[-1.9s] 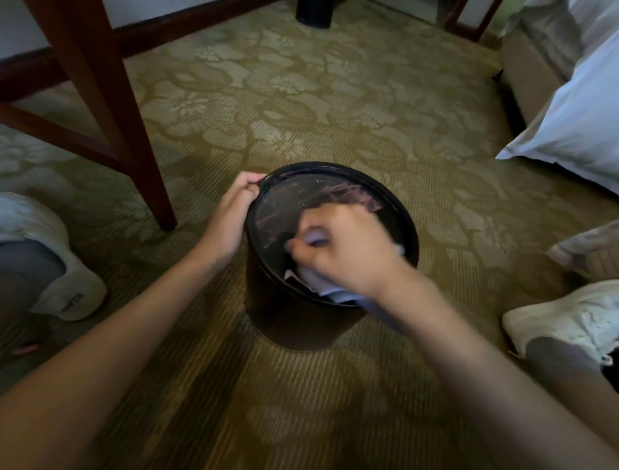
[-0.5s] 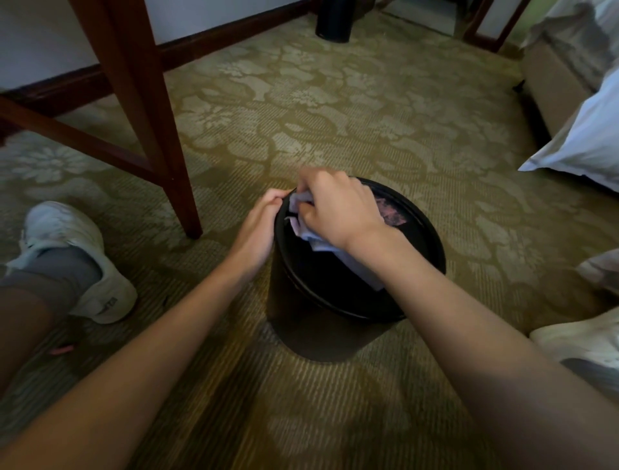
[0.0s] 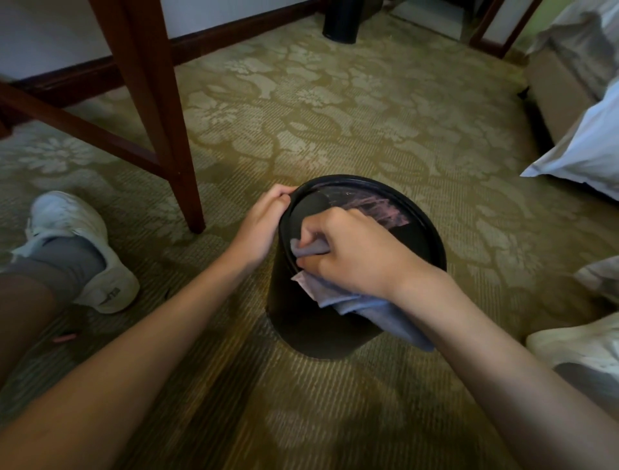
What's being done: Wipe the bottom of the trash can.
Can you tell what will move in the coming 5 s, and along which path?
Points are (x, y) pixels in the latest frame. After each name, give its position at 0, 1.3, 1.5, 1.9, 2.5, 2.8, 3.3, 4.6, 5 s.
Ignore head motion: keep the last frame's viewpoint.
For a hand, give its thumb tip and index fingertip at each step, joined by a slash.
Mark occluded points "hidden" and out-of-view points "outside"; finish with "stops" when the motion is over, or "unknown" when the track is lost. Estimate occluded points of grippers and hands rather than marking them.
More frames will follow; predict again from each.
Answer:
light purple cleaning cloth: (348, 298) (347, 260) (343, 227) (366, 218) (430, 220) (459, 269) (381, 283) (341, 276) (411, 241)
right hand: (298, 255)/(312, 260) (315, 205)/(317, 205) (319, 182)/(320, 180) (353, 171)/(360, 164) (398, 214)/(416, 213) (407, 234)/(424, 237) (355, 237)/(359, 232) (317, 258)/(311, 244) (382, 192)/(382, 192)

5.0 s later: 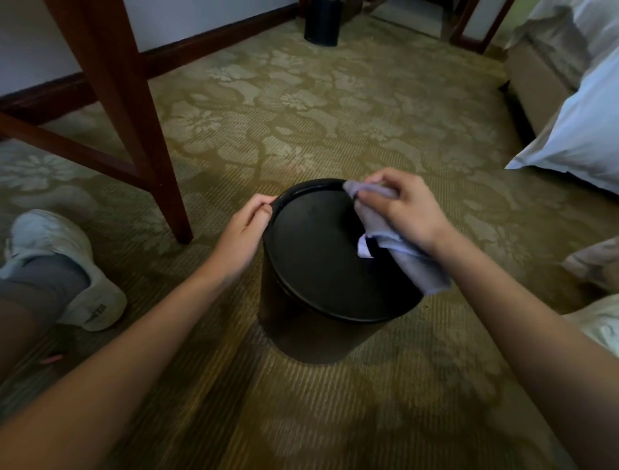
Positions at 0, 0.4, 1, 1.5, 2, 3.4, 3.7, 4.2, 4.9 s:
light purple cleaning cloth: (395, 240) (399, 215) (391, 222) (387, 247) (391, 229) (376, 265) (371, 271) (350, 256) (325, 231)
right hand: (363, 193)/(363, 193) (406, 161)/(404, 168) (401, 181)/(391, 175) (405, 238)/(389, 232) (414, 203)/(381, 182) (362, 236)/(367, 221) (353, 240)/(342, 230) (341, 282)/(347, 237) (342, 221)/(342, 208)

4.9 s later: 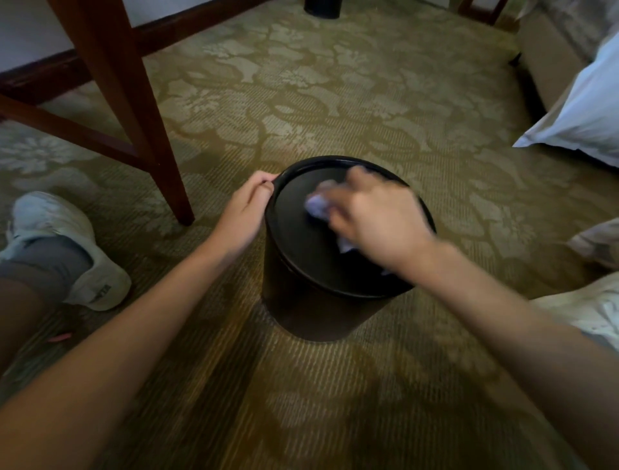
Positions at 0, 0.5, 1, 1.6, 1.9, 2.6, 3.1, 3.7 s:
light purple cleaning cloth: (327, 208) (295, 201) (384, 202) (362, 303) (380, 219) (364, 206) (311, 220) (301, 236)
right hand: (345, 198)/(345, 185) (289, 188)/(293, 187) (371, 176)/(386, 171) (303, 264)/(319, 256) (346, 169)/(352, 168) (361, 178)/(365, 173) (296, 208)/(295, 195) (283, 231)/(285, 217)

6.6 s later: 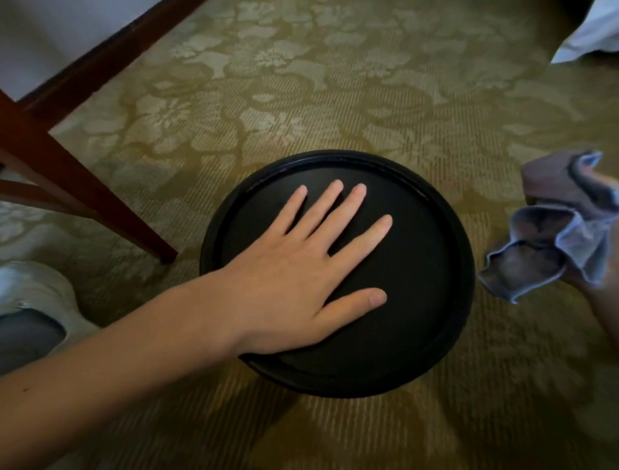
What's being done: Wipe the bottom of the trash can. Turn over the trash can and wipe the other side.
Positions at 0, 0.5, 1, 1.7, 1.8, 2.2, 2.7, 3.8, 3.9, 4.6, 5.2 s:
black trash can with chrome rim: (337, 275) (341, 272) (334, 270) (336, 288) (335, 287) (282, 259) (340, 240) (363, 310) (365, 315) (365, 318) (367, 263)
light purple cleaning cloth: hidden hidden (489, 301) (521, 317) stops
left hand: (383, 292)/(393, 210) (233, 140)/(249, 164) (525, 444)/(464, 378) (453, 316)/(408, 322) (416, 289)/(361, 290) (238, 203)/(197, 225) (214, 260)/(222, 287) (229, 218)/(246, 278) (227, 215)/(239, 278) (253, 236)/(227, 280) (260, 258)/(244, 285)

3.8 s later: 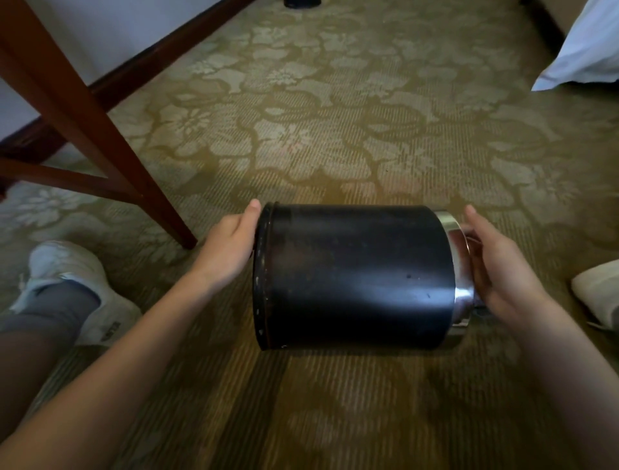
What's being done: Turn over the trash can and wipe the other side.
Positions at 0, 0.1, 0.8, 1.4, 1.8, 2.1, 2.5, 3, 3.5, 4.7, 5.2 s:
black trash can with chrome rim: (361, 277) (363, 281) (362, 285) (365, 239) (365, 241) (358, 241) (353, 240) (353, 241) (359, 241) (363, 257) (367, 259)
light purple cleaning cloth: (481, 310) (481, 310) (481, 310) (481, 310) (477, 270) (475, 269) (487, 286) (484, 294) (471, 268) (339, 232) (338, 224)
left hand: (258, 199)/(268, 247) (256, 196)/(264, 246) (276, 213)/(254, 247) (280, 231)/(266, 254) (281, 238)/(275, 253) (278, 239)/(291, 244) (278, 232)/(282, 242) (276, 227)/(283, 236) (279, 233)/(288, 242) (277, 252)/(288, 255) (276, 263)/(276, 274)
right hand: (464, 206)/(440, 230) (465, 205)/(444, 232) (450, 220)/(436, 232) (481, 229)/(470, 242) (459, 302)/(484, 278) (464, 274)/(480, 271) (515, 275)/(511, 274) (512, 266)/(506, 266) (450, 292)/(466, 265) (316, 243)/(308, 215) (294, 228)/(294, 206)

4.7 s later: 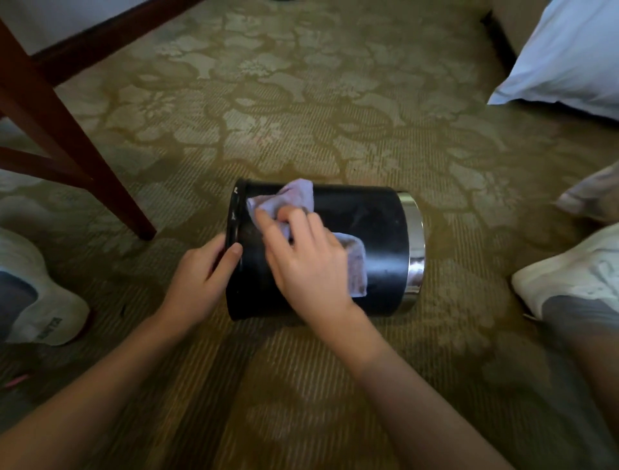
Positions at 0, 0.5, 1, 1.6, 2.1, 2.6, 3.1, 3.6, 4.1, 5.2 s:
black trash can with chrome rim: (325, 250) (328, 253) (325, 262) (327, 264) (318, 204) (319, 182) (319, 177) (319, 164) (317, 157) (315, 155)
light purple cleaning cloth: (302, 225) (298, 215) (401, 238) (462, 251) (276, 172) (418, 156) (278, 145) (419, 169) (296, 133) (410, 249)
left hand: (238, 243)/(250, 247) (237, 254)/(237, 266) (238, 277)/(246, 287) (238, 273)/(237, 288) (252, 143)/(256, 152) (249, 111)/(263, 144) (241, 162)/(244, 163) (246, 129)/(249, 131) (249, 111)/(257, 113) (236, 171)/(245, 153)
right hand: (278, 235)/(271, 207) (256, 219)/(257, 197) (347, 208)/(350, 191) (461, 219)/(473, 202) (253, 178)/(252, 159) (430, 138)/(441, 127) (262, 160)/(262, 143) (432, 155)/(443, 147) (303, 152)/(303, 135) (375, 109)/(379, 109)

